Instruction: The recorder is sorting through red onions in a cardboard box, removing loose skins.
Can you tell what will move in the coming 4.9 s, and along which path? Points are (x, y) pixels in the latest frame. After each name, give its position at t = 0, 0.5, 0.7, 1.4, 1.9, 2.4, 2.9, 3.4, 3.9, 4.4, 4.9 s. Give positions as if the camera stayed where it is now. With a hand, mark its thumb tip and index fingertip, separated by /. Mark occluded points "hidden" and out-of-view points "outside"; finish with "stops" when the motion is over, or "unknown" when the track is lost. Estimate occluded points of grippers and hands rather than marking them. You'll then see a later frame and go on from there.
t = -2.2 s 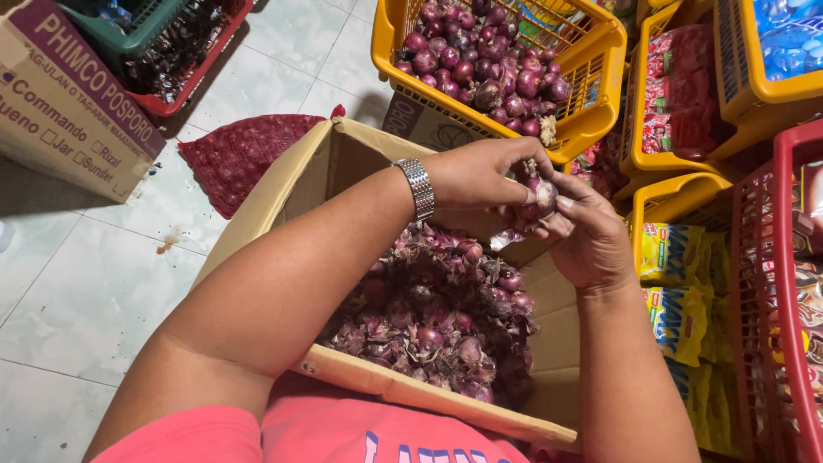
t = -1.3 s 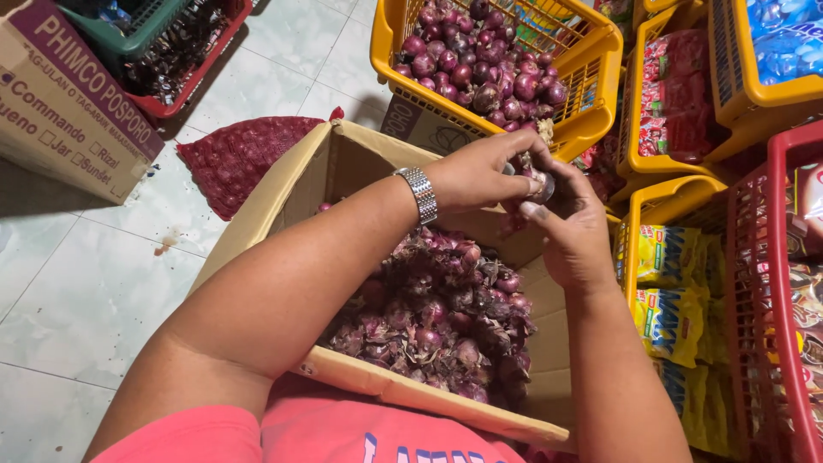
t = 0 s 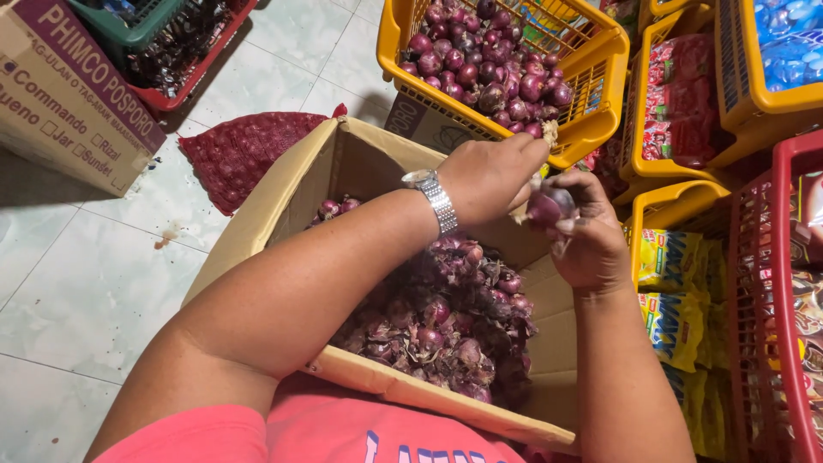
red onion: (549, 206) (558, 185) (555, 184) (548, 174) (559, 174) (546, 165) (541, 181) (543, 188) (542, 185) (539, 181) (531, 193)
left hand: (528, 182)/(532, 158) (511, 207)/(504, 197) (512, 198)/(526, 169) (544, 188)/(556, 153) (555, 173)/(570, 152) (535, 174)/(571, 142) (535, 203)/(564, 157) (538, 206)/(561, 170) (537, 189)/(559, 166) (535, 173)/(557, 160) (527, 189)/(555, 164)
right hand: (564, 220)/(562, 180) (590, 188)/(562, 159) (582, 179)/(556, 170) (563, 186)/(548, 166) (589, 181)/(588, 176) (528, 228)/(526, 216) (565, 197)/(566, 164) (556, 204)/(573, 179) (581, 197)/(574, 178) (561, 209)/(570, 189) (571, 204)/(565, 179)

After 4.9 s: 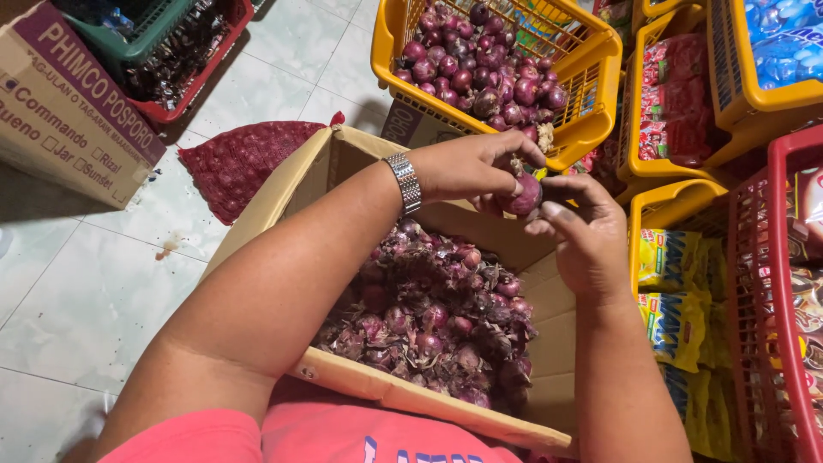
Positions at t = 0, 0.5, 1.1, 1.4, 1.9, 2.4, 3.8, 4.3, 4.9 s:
red onion: (519, 194) (515, 202) (519, 205) (522, 196) (525, 183) (532, 176) (532, 176) (534, 181) (522, 170)
left hand: (515, 190)/(542, 164) (516, 199)/(532, 191) (516, 198)/(533, 191) (516, 190)/(538, 177) (529, 187)/(542, 162) (534, 180)/(550, 135) (536, 183)/(553, 145) (530, 182)/(563, 140) (517, 187)/(552, 137)
right hand: (558, 204)/(552, 179) (532, 210)/(540, 196) (537, 208)/(546, 197) (538, 210)/(545, 196) (544, 191)/(546, 194) (553, 186)/(558, 190) (540, 197)/(554, 198) (595, 204)/(605, 199) (520, 218)/(509, 194)

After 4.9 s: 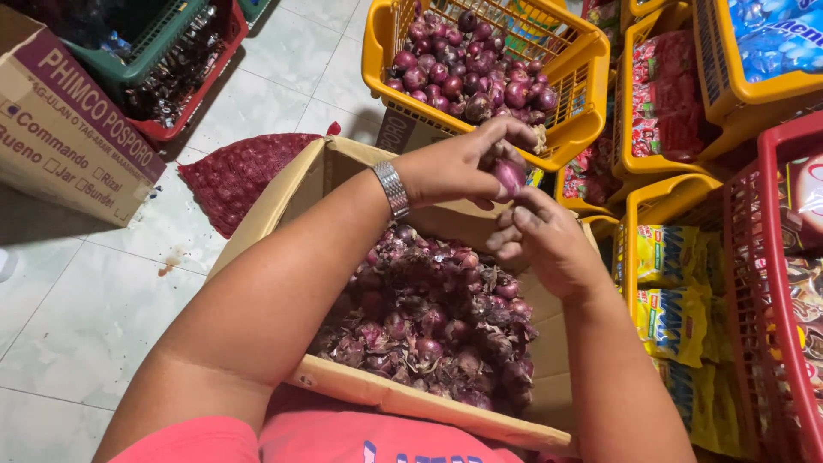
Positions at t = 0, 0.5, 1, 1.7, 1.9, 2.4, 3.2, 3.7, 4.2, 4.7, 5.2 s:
red onion: (509, 176) (535, 181) (544, 180) (537, 185) (535, 189) (528, 193) (531, 211) (524, 201) (515, 207) (512, 202) (454, 245)
left hand: (504, 192)/(537, 143) (514, 200)/(543, 153) (522, 184)/(543, 153) (525, 197)/(544, 164) (539, 193)/(548, 171) (529, 182)/(535, 168) (473, 210)/(492, 199) (507, 207)/(531, 186) (515, 201)/(530, 170) (518, 176)/(514, 166) (491, 168)/(493, 160)
right hand: (510, 222)/(500, 200) (531, 203)/(552, 164) (533, 206)/(557, 160) (529, 208)/(549, 169) (518, 211)/(550, 170) (518, 213)/(555, 165) (558, 203)/(537, 181) (556, 186)/(529, 174) (539, 189)/(525, 188) (515, 194)/(508, 176) (448, 247)/(447, 236)

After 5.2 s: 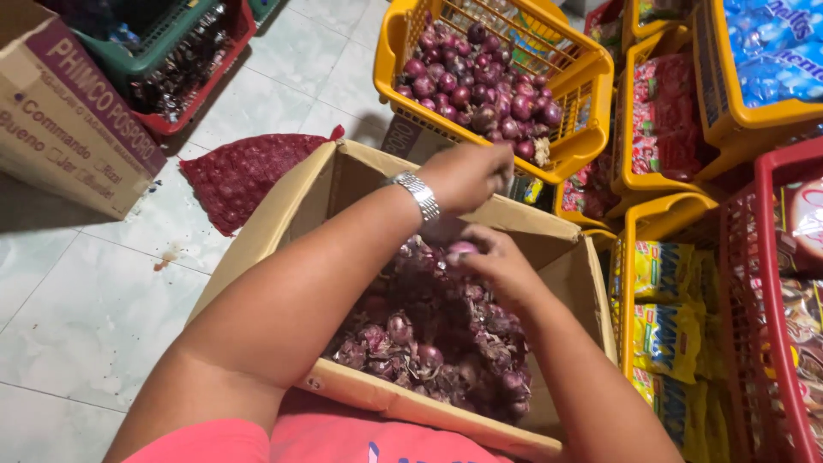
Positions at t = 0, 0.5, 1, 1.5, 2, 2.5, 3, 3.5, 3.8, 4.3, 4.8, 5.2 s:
red onion: (462, 255) (525, 221) (532, 151) hidden hidden hidden hidden hidden hidden hidden hidden hidden
red onion: hidden hidden hidden hidden hidden (497, 249) (490, 268) (508, 245) (513, 242) (520, 231) (526, 233) (534, 227)
left hand: (502, 181)/(504, 173) (504, 254)/(504, 242) (494, 330)/(528, 325) (484, 265)/(497, 251) (475, 245)/(485, 233) (492, 245)/(489, 216) (485, 219)/(496, 205) (496, 245)/(505, 224) (499, 258)/(499, 230) (496, 231)/(513, 206) (523, 240)/(546, 227) (535, 226)/(543, 205)
right hand: (456, 256)/(454, 245) (537, 204)/(529, 209) (546, 135)/(533, 139) (541, 195)/(535, 192) (501, 301)/(504, 277) (506, 242)/(496, 244) (510, 252)/(487, 241) (521, 245)/(515, 216) (531, 250)/(520, 217) (533, 232)/(528, 202) (545, 243)/(550, 171) (542, 240)/(560, 169)

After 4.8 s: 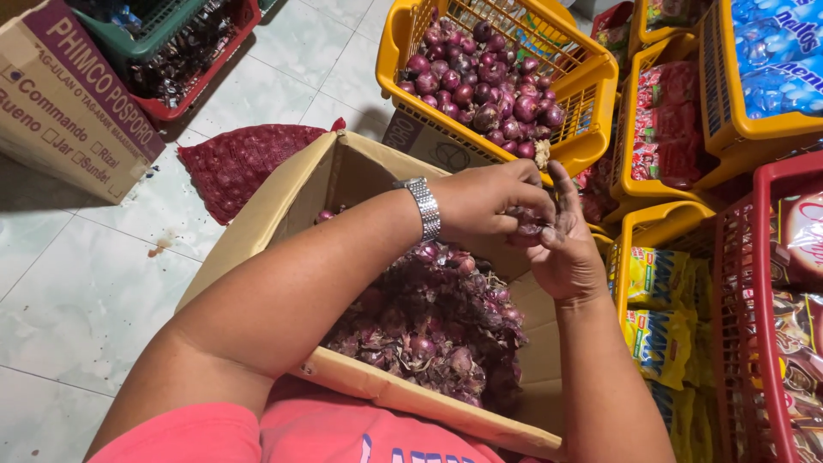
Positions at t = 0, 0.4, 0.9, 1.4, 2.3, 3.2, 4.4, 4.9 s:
red onion: (527, 225) (535, 219) (536, 206) (561, 206) (536, 217) (540, 207) (532, 207) (534, 204)
left hand: (524, 232)/(547, 220) (536, 219)/(545, 198) (538, 195)/(539, 172) (498, 206)/(501, 205) (538, 218)/(545, 203) (533, 175)/(536, 164) (525, 217)/(548, 188) (536, 190)/(537, 175)
right hand: (546, 236)/(553, 163) (543, 232)/(564, 162) (524, 226)/(578, 165) (576, 221)/(580, 181) (563, 213)/(550, 184) (512, 223)/(548, 188) (569, 190)/(536, 189) (549, 210)/(548, 179)

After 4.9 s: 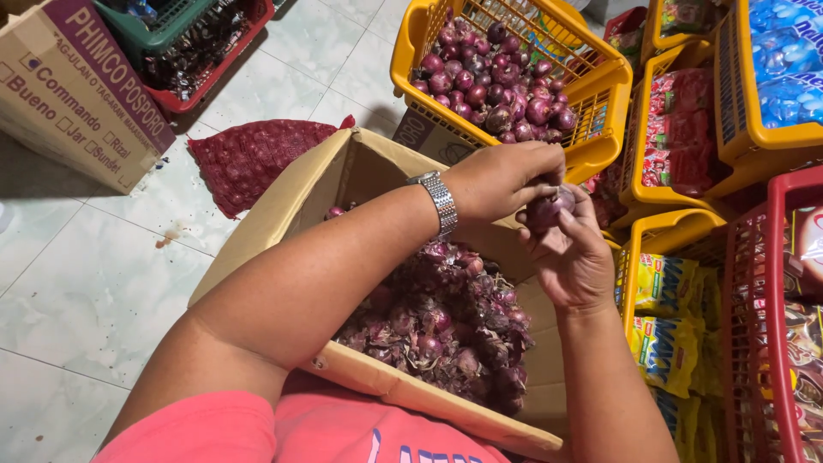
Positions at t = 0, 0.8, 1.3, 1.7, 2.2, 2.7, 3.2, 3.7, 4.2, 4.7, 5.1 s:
red onion: (549, 208) (555, 211) (562, 211) (556, 205) (568, 201) (590, 204) (581, 198) (570, 203) (563, 204) stops
left hand: (551, 194)/(553, 180) (553, 200)/(553, 186) (560, 185)/(557, 172) (546, 176)/(547, 180) (558, 184)/(554, 178) (547, 152)/(549, 161) (523, 208)/(540, 208) (551, 184)/(555, 160) (553, 212)/(575, 175) (561, 209)/(579, 179) (556, 199)/(579, 176)
right hand: (564, 214)/(564, 184) (535, 222)/(572, 200) (538, 221)/(571, 208) (532, 217)/(579, 195) (545, 216)/(580, 181) (565, 219)/(613, 192) (617, 205)/(613, 181) (571, 221)/(587, 177) (554, 226)/(581, 184) (550, 228)/(582, 190) (585, 221)/(582, 182)

